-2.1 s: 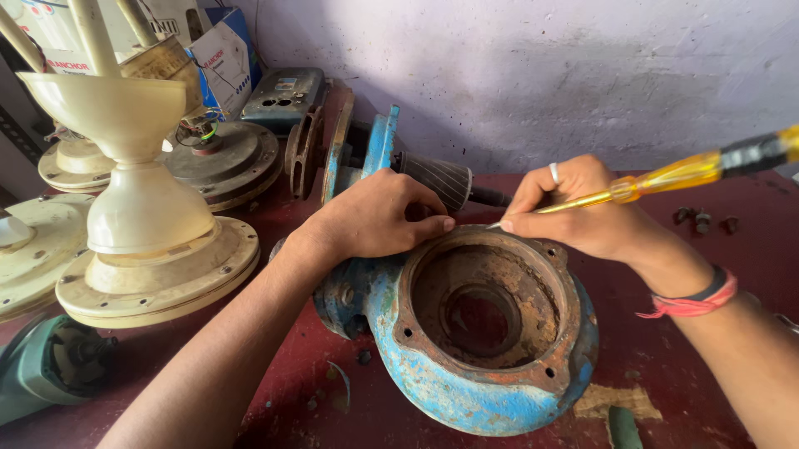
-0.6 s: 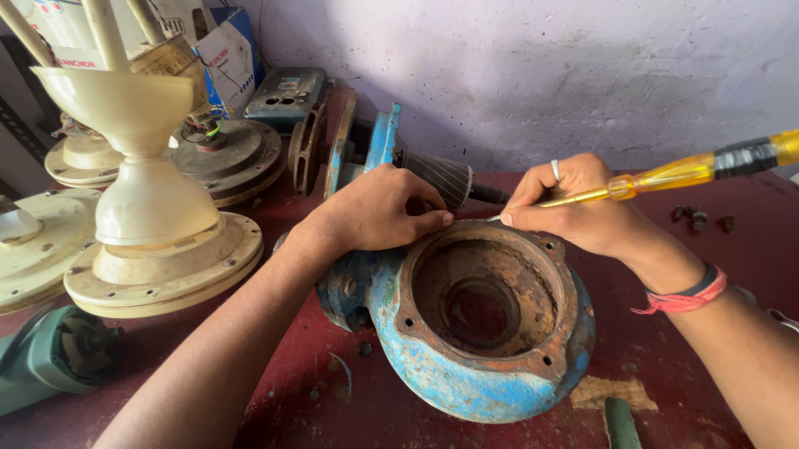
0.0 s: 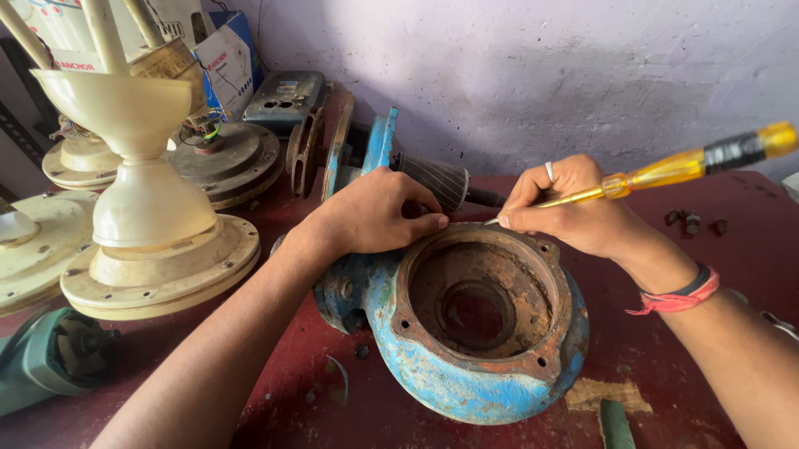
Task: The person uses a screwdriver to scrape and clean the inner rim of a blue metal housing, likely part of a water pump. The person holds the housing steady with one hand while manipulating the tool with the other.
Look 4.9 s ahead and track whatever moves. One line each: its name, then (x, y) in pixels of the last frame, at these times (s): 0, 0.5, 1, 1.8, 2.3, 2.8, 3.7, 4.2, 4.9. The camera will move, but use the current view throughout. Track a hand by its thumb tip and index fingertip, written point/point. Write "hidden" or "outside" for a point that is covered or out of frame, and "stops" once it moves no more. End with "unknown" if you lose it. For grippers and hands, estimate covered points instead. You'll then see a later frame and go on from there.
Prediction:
left hand: (443, 224)/(437, 217) (433, 217)/(435, 214) (407, 217)/(435, 213) (409, 217)/(435, 216) (443, 230)/(449, 211) (447, 240)/(448, 224) stops
right hand: (510, 218)/(518, 220) (508, 214)/(516, 216) (506, 213)/(515, 214) (500, 215)/(510, 216) (508, 221)/(504, 216) (501, 217)/(500, 216) (500, 221)/(504, 221) (501, 215)/(507, 220) (507, 222)/(500, 215)

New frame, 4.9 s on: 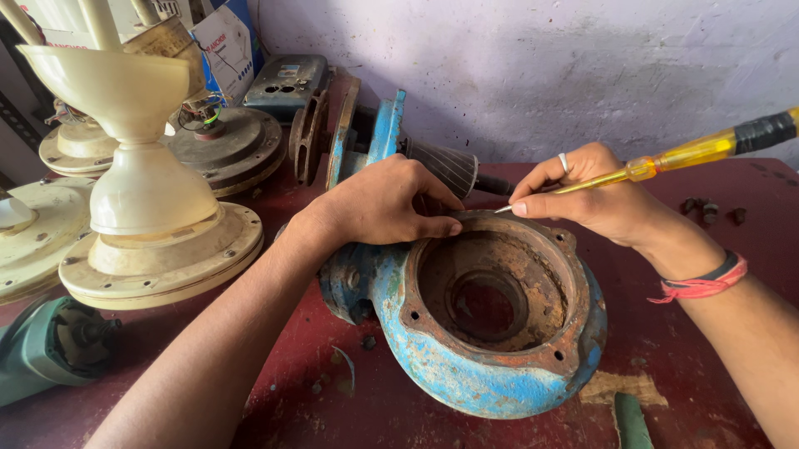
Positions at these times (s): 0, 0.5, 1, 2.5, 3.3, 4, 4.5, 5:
yellow screwdriver with black tape: (654, 165) (635, 169) (670, 153) (642, 175) (650, 164) (625, 230) (685, 147) (723, 135)
left hand: (456, 231)/(458, 210) (454, 229)/(456, 211) (455, 230)/(458, 209) (454, 231)/(463, 208) (455, 230)/(462, 209) (452, 217)/(455, 206) (502, 286)/(526, 207) (467, 295)/(487, 218)
right hand: (519, 210)/(511, 203) (513, 209)/(511, 210) (535, 211)/(530, 207) (507, 208)/(508, 211) (513, 203)/(516, 211) (518, 187)/(514, 172) (550, 114)/(533, 123) (552, 186)/(540, 173)

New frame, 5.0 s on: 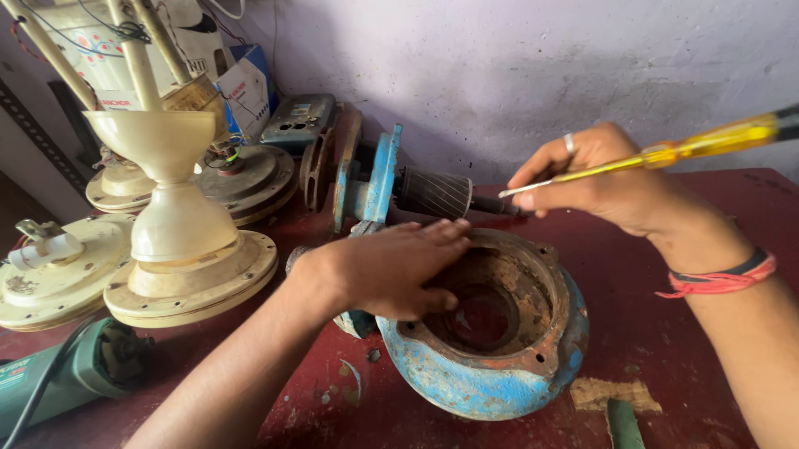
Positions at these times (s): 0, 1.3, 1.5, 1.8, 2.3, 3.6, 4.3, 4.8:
yellow screwdriver with black tape: (672, 152) (602, 178) (600, 182) (609, 174) (611, 176) (603, 177) (603, 177) (599, 183)
left hand: (456, 304)/(474, 234) (404, 221)/(427, 223) (406, 219)/(428, 224) (408, 222)/(428, 227) stops
right hand: (529, 203)/(519, 192) (491, 231)/(488, 227) (490, 231)/(486, 225) (491, 228)/(489, 225) (499, 231)/(497, 226) (494, 232)/(492, 227) (490, 232)/(487, 228) (485, 233)/(483, 228)

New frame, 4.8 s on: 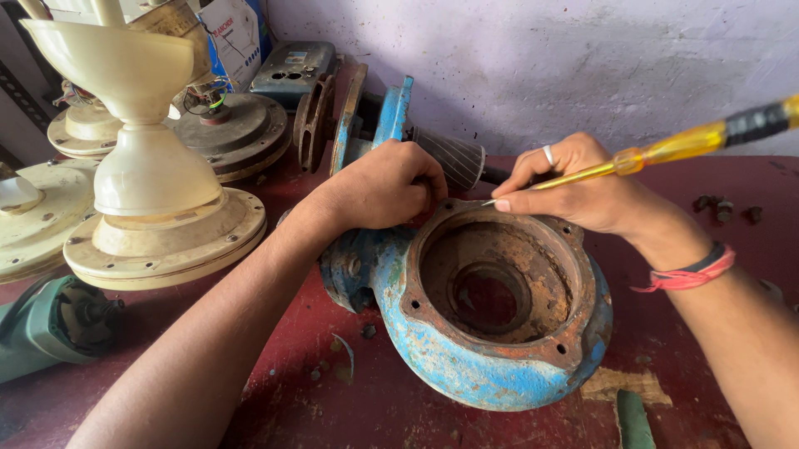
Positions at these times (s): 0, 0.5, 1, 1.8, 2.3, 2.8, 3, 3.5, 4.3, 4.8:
yellow screwdriver with black tape: (643, 157) (631, 161) (645, 155) (641, 155) (619, 164) (637, 147) (628, 154) (622, 163) (636, 151) (651, 143)
left hand: (417, 195)/(439, 200) (419, 193)/(440, 200) (418, 193)/(440, 200) (418, 194)/(439, 200) (438, 205)/(456, 197) (444, 211)/(462, 195) (444, 214)/(464, 196) (444, 213)/(462, 195) (426, 192)/(451, 193) (432, 195)/(454, 194)
right hand: (504, 208)/(501, 202) (502, 207)/(496, 198) (510, 210)/(505, 202) (499, 211)/(493, 204) (492, 209)/(487, 202) (496, 206)/(495, 202) (496, 206)/(493, 201) (489, 206)/(485, 198) (499, 204)/(494, 199) (515, 182)/(506, 180)

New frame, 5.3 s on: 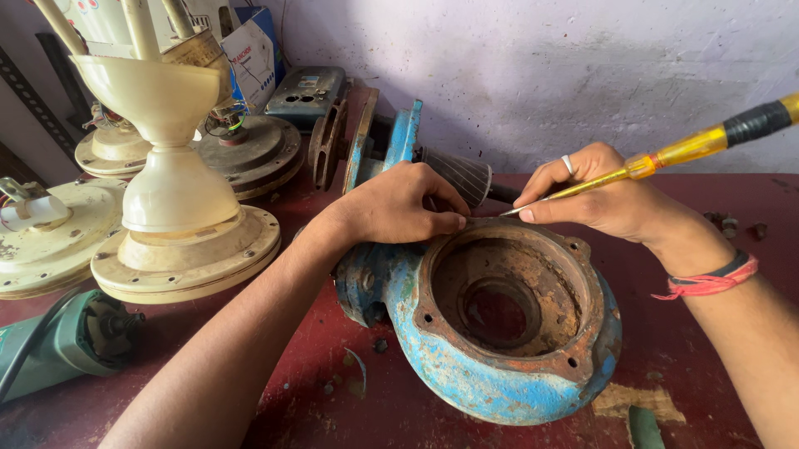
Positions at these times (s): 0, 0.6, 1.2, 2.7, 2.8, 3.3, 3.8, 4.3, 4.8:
yellow screwdriver with black tape: (654, 162) (645, 165) (632, 172) (652, 183) (646, 189) (631, 192) (632, 230) (634, 219) outside
left hand: (457, 224)/(465, 216) (459, 226)/(467, 216) (457, 226)/(467, 217) (458, 228)/(467, 217) (458, 228)/(468, 217) (459, 230)/(467, 217) (447, 235)/(498, 226) (447, 215)/(468, 210) (550, 247)/(562, 230)
right hand: (524, 217)/(519, 212) (516, 213)/(517, 215) (506, 212)/(516, 221) (515, 215)/(532, 224) (513, 215)/(529, 224) (504, 215)/(511, 222) (565, 183)/(567, 187) (589, 178)/(593, 184) (747, 100)/(749, 118)

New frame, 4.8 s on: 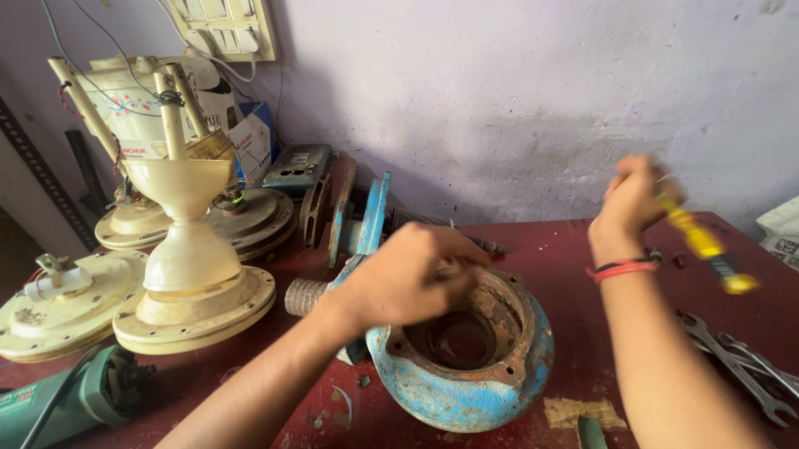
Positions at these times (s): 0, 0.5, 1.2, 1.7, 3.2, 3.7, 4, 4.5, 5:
yellow screwdriver with black tape: (682, 220) (599, 124) (463, 149) (431, 179) (493, 163) (472, 168) (455, 149) (464, 161) (457, 157)
left hand: (471, 275)/(483, 263) (483, 219)/(495, 179) (445, 243)/(440, 247) (441, 249)/(442, 249) (441, 245)/(467, 226) (447, 245)/(451, 254) (448, 229)/(448, 236) (447, 240)/(437, 250) (445, 234)/(438, 242)
right hand: (633, 158)/(637, 171) (480, 187)/(496, 202) (434, 190)/(439, 187) (420, 200)/(433, 211) (477, 176)/(469, 186) (458, 173)/(458, 189) (436, 194)/(439, 204) (444, 187)/(444, 200) (433, 206)/(437, 211)

